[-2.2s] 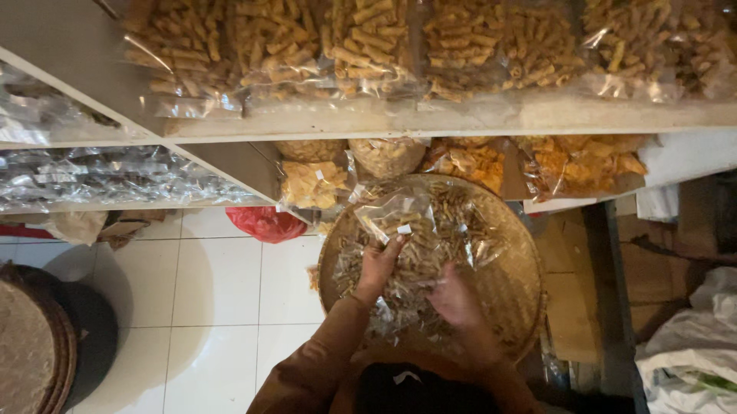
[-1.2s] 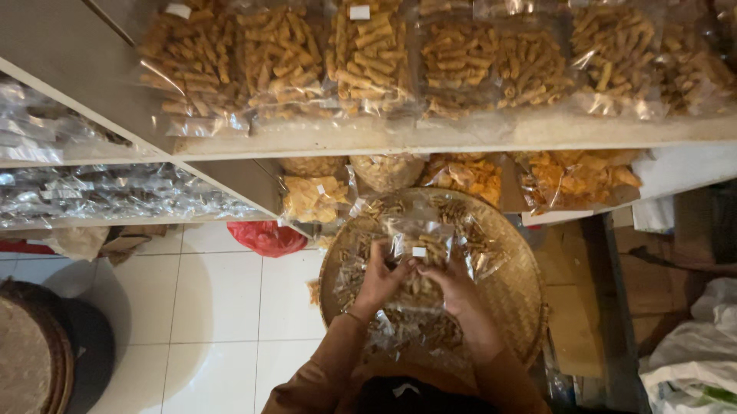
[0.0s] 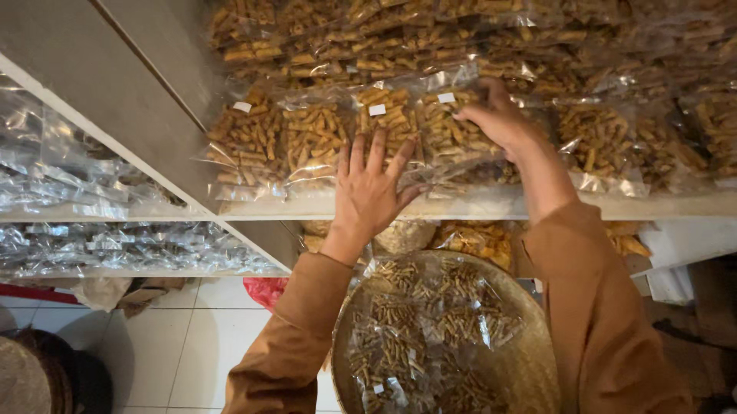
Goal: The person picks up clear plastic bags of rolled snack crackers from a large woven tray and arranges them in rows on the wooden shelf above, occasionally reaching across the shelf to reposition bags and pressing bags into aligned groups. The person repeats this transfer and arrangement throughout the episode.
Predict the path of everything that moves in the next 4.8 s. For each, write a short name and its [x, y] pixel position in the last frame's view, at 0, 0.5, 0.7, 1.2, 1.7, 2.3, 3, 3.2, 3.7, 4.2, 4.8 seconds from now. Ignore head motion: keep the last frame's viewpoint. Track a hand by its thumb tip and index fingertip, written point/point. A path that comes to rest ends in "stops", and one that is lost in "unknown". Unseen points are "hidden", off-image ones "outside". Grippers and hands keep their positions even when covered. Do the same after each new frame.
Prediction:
clear bag of rolled crackers: [458, 129] [465, 152] stops
clear bag of rolled crackers: hidden hidden hidden [466, 316] [471, 326] [436, 320] [400, 326] [393, 334] [404, 340] [410, 331] [377, 314]
clear bag of rolled crackers: hidden hidden hidden hidden hidden hidden [456, 410] [468, 403] [471, 309] [414, 326] [373, 308]
left hand: [421, 185]/[407, 139] [415, 288]/[405, 258] [401, 361]/[396, 336] [392, 390]/[384, 361] [407, 370]/[401, 350] [432, 341]/[428, 331] [394, 338]/[391, 330] [387, 342]/[392, 338] [385, 333]/[400, 330] [411, 338]/[408, 328] [370, 323]/[361, 307]
right hand: [455, 117]/[478, 81] [570, 266]/[580, 268] [470, 334]/[472, 336] [445, 319]/[452, 295] [466, 347]/[479, 320] [440, 349]/[448, 325] outside/[469, 394] [479, 402]/[481, 393] [495, 348]/[504, 346] [426, 347]/[436, 325] [406, 322]/[427, 297]

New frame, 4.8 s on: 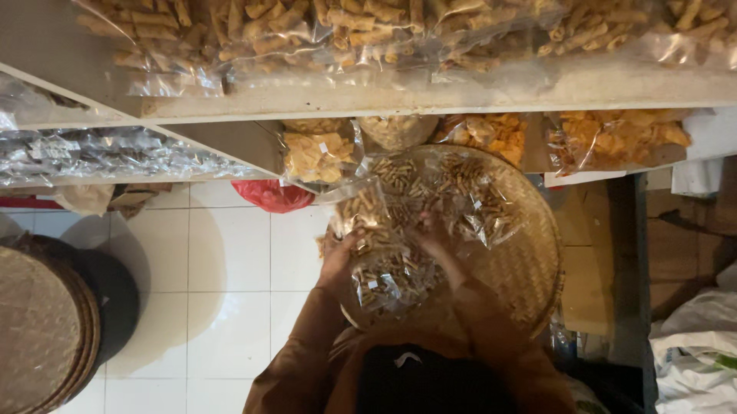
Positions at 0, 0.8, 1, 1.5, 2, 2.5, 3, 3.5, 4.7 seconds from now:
clear bag of rolled crackers: [424, 247] [433, 268] [426, 257] [457, 240] [594, 191] outside outside stops
clear bag of rolled crackers: [368, 224] [368, 240] [402, 231] [429, 215] [424, 220] [436, 232] [477, 218] outside outside
clear bag of rolled crackers: [365, 216] [364, 234] [402, 225] hidden hidden hidden hidden hidden hidden
left hand: [361, 234]/[352, 215] [366, 256]/[361, 241] [395, 253]/[386, 230] [424, 236]/[417, 212] [420, 232]/[412, 205] [424, 243]/[416, 219] [466, 238]/[459, 195] [634, 143]/[677, 51] [375, 294]/[358, 268]
right hand: [401, 228]/[425, 200] [438, 274]/[443, 241] [436, 268]/[438, 242] [468, 239]/[473, 224] [611, 191]/[624, 173] outside [515, 244]/[562, 178] outside [429, 270]/[453, 239]

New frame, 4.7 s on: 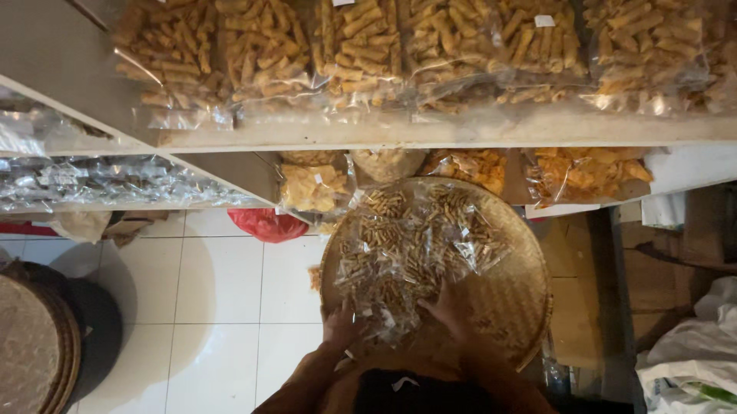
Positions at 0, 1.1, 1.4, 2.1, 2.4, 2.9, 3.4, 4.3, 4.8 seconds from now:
clear bag of rolled crackers: hidden hidden hidden [421, 246] [425, 245] [453, 250] [413, 253] outside outside
clear bag of rolled crackers: [380, 305] [329, 268] [305, 293] [397, 284] [410, 287] [389, 266] [401, 280] [395, 287] [395, 292]
left hand: [365, 320]/[349, 294] [301, 265]/[310, 257] [290, 287]/[297, 280] [400, 297]/[408, 275] [407, 295]/[412, 273] [381, 263]/[387, 264] [382, 247]/[401, 249] [373, 275]/[373, 266] [375, 276]/[376, 269]
right hand: [417, 296]/[440, 266] [368, 295]/[380, 281] [353, 299]/[366, 291] [420, 234]/[427, 218] [422, 272]/[420, 257] [466, 267]/[463, 254] [423, 278]/[438, 253] outside outside

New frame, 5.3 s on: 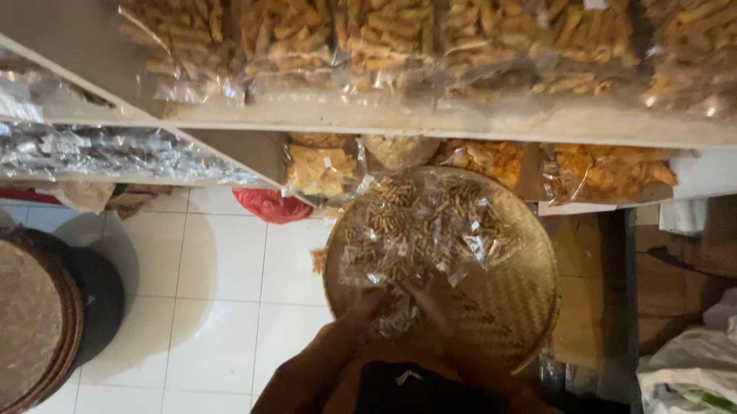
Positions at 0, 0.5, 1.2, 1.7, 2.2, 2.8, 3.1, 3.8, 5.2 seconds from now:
clear bag of rolled crackers: [391, 305] [388, 297] [361, 240] [322, 264] [356, 267] [336, 264] [333, 273] [366, 247] outside
clear bag of rolled crackers: hidden hidden hidden hidden hidden [387, 308] [387, 314] [428, 252] outside
left hand: [396, 289]/[401, 289] [394, 293]/[395, 286] [341, 253]/[346, 242] [316, 268]/[319, 261] [348, 255]/[354, 257] [323, 256]/[332, 248] [312, 267]/[330, 257] [367, 256]/[366, 239] [558, 111]/outside
right hand: [401, 279]/[410, 269] [403, 279]/[407, 257] [369, 264]/[369, 251] [377, 228]/[389, 186] [419, 246]/[414, 232] [393, 287]/[394, 271] [386, 309]/[382, 296] [421, 257]/[438, 229] outside

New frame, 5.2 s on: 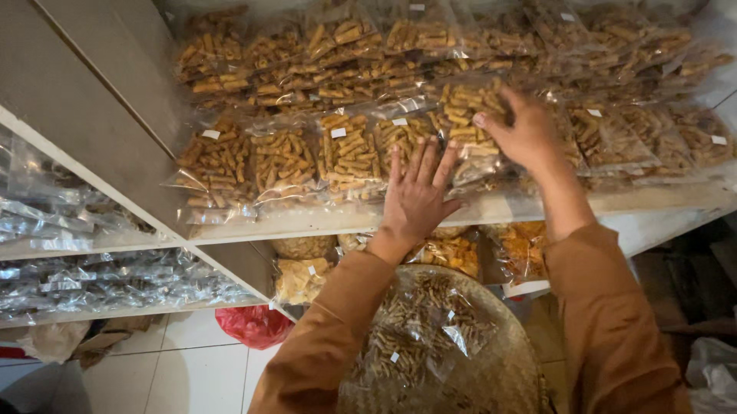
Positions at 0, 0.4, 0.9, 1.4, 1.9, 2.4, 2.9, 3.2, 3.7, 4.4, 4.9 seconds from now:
clear bag of rolled crackers: [474, 109] [492, 119] [536, 127] [543, 134] stops
clear bag of rolled crackers: [466, 328] [466, 328] [466, 328] [466, 328] [466, 328] [450, 339] [433, 348] [388, 360] [349, 407] [353, 387] [375, 364]
clear bag of rolled crackers: hidden hidden hidden hidden hidden hidden hidden hidden [427, 338] [439, 385] [435, 396]
left hand: [465, 202]/[453, 139] [462, 185]/[461, 133] [464, 163]/[491, 141] [441, 253]/[448, 234] [364, 405]/[364, 393] [415, 380]/[415, 371] [393, 346]/[410, 342] [375, 357]/[382, 360] [344, 398]/[349, 397] [351, 384]/[357, 380] [363, 378]/[366, 371]
right hand: [476, 117]/[507, 89] [509, 119]/[522, 90] [565, 113]/[563, 101] [571, 228]/[568, 227] [460, 319]/[488, 297] [451, 352]/[461, 344] [445, 358]/[450, 344] [395, 387]/[401, 373] [414, 313]/[442, 291] [437, 373]/[447, 337] [431, 400]/[428, 379]

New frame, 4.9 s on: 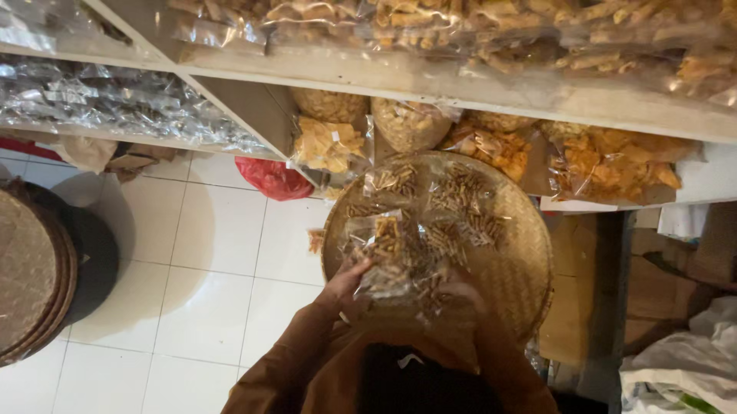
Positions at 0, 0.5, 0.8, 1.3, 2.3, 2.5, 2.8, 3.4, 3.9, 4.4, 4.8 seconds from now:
clear bag of rolled crackers: [386, 247] [379, 222] [400, 217] [447, 219] outside outside outside hidden hidden hidden hidden
clear bag of rolled crackers: [438, 287] [464, 239] [423, 216] [462, 219] outside outside outside hidden hidden hidden hidden
clear bag of rolled crackers: hidden hidden hidden hidden hidden hidden [501, 224] [501, 224] [461, 236] [382, 248] [373, 245]
left hand: [371, 259]/[375, 251] [379, 242]/[380, 234] [391, 227]/[405, 222] [395, 212]/[429, 214] [365, 180]/[381, 185] [363, 188]/[377, 193] [337, 230]/[351, 232] [381, 255]/[385, 257] [417, 263]/[414, 253] [367, 242]/[374, 236] [362, 243]/[364, 241]
right hand: [432, 289]/[434, 270] [485, 254]/[489, 243] [430, 242]/[440, 230] [472, 244]/[477, 240] outside outside outside [484, 231]/[508, 206] [467, 263]/[464, 247] [449, 225]/[469, 212] [436, 222]/[451, 204]

